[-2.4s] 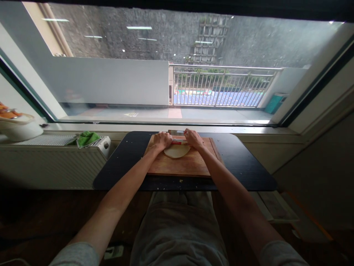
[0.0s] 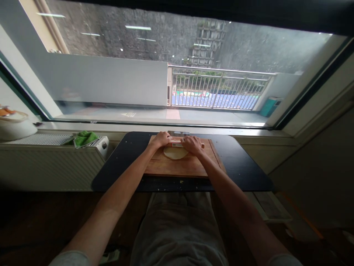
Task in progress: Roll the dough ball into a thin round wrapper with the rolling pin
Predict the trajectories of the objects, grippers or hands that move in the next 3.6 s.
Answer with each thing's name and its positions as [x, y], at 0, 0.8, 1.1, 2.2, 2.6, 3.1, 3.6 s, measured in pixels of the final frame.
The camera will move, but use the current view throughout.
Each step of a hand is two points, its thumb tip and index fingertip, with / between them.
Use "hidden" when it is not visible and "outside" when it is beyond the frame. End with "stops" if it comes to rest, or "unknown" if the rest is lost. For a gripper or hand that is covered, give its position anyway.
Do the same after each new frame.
left hand: [171, 137]/[169, 142] [170, 144]/[167, 148] [169, 139]/[167, 141] [170, 141]/[169, 136] [170, 145]/[168, 138] [172, 133]/[170, 126] [172, 135]/[172, 129]
right hand: [183, 140]/[184, 143] [183, 145]/[185, 149] [183, 138]/[185, 142] [184, 141]/[187, 137] [184, 142]/[188, 135] [183, 136]/[186, 126] [183, 135]/[185, 127]

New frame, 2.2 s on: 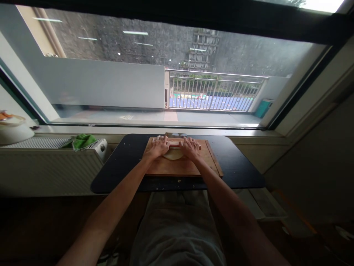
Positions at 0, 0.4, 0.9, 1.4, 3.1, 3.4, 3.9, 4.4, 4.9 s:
wooden rolling pin with red label: [176, 146] [175, 147] [175, 144] [176, 142] [177, 144] [177, 147] [176, 154] [177, 150] [177, 147]
left hand: [168, 142]/[167, 138] [168, 146]/[166, 140] [170, 135]/[167, 128] [170, 136]/[169, 131] [173, 140]/[170, 139] [172, 143]/[168, 144] [170, 156]/[169, 148] [171, 148]/[170, 142] [171, 140]/[170, 140]
right hand: [182, 142]/[184, 138] [181, 144]/[185, 137] [181, 137]/[183, 128] [180, 136]/[182, 129] [181, 138]/[184, 133] [183, 144]/[184, 143] [184, 156]/[188, 151] [185, 149]/[186, 142] unknown

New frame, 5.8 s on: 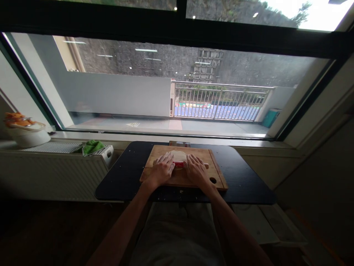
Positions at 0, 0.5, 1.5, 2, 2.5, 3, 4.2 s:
wooden rolling pin with red label: [180, 165] [180, 159] [180, 158] [180, 160] [182, 159] [205, 160] [197, 162]
flat round piece of dough: [178, 159] [178, 159] [178, 159] [178, 159] [176, 160] [180, 159] [189, 163]
left hand: [174, 164]/[176, 157] [175, 153]/[174, 148] [176, 157]/[174, 151] [176, 159]/[174, 156] [173, 154]/[170, 152] [177, 154]/[178, 148] [186, 152]/[184, 148]
right hand: [185, 162]/[185, 156] [184, 152]/[185, 147] [183, 155]/[181, 150] [183, 157]/[181, 152] [187, 161]/[185, 158] [210, 163]/[206, 157] [196, 164]/[192, 161]

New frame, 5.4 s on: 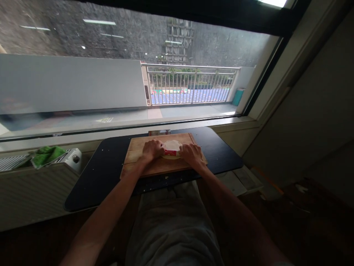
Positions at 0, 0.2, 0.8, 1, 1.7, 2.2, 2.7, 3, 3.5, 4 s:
left hand: [163, 145]/[161, 150] [163, 142]/[161, 147] [163, 144]/[160, 149] [162, 147]/[160, 152] [163, 140]/[161, 137] [162, 145]/[162, 143] [164, 148]/[163, 141] [165, 143]/[163, 137] [165, 140]/[163, 140] [164, 148]/[163, 146]
right hand: [181, 146]/[182, 151] [180, 142]/[183, 147] [180, 144]/[182, 149] [179, 147]/[182, 151] [181, 138]/[181, 135] [180, 145]/[181, 136] [179, 147]/[181, 137] [179, 143]/[181, 135] [181, 139]/[181, 137] [181, 147]/[182, 144]

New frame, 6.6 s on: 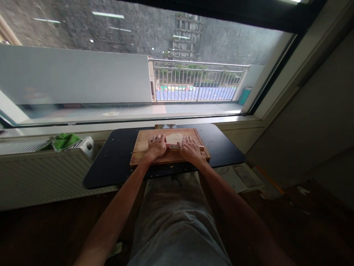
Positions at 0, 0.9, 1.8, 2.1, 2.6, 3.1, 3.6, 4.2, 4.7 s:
left hand: [163, 142]/[165, 142] [173, 136]/[171, 137] [173, 140]/[173, 141] [174, 138]/[173, 139] [172, 145]/[174, 145] [173, 138]/[173, 140] [172, 144]/[174, 142] [172, 138]/[170, 140] [167, 141]/[168, 139]
right hand: [179, 143]/[183, 137] [180, 135]/[179, 133] [176, 139]/[176, 142] [177, 138]/[176, 141] [176, 143]/[176, 147] [176, 139]/[176, 141] [176, 143]/[175, 145] [184, 139]/[182, 135] [185, 141]/[185, 137]

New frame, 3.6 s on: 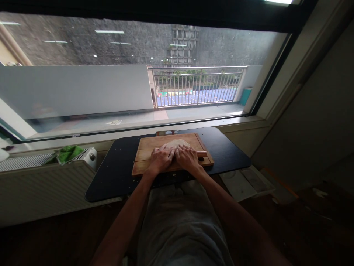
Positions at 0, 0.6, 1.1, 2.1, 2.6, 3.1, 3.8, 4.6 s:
left hand: [173, 151]/[175, 149] [172, 145]/[171, 146] [168, 148]/[169, 146] [165, 148]/[165, 142] [166, 147]/[166, 144] [167, 143]/[166, 143] [167, 145]/[167, 148] [167, 144]/[166, 147]
right hand: [177, 149]/[176, 151] [185, 145]/[183, 141] [186, 147]/[186, 143] [184, 147]/[184, 146] [185, 147]/[185, 146] [184, 143]/[184, 143] stops

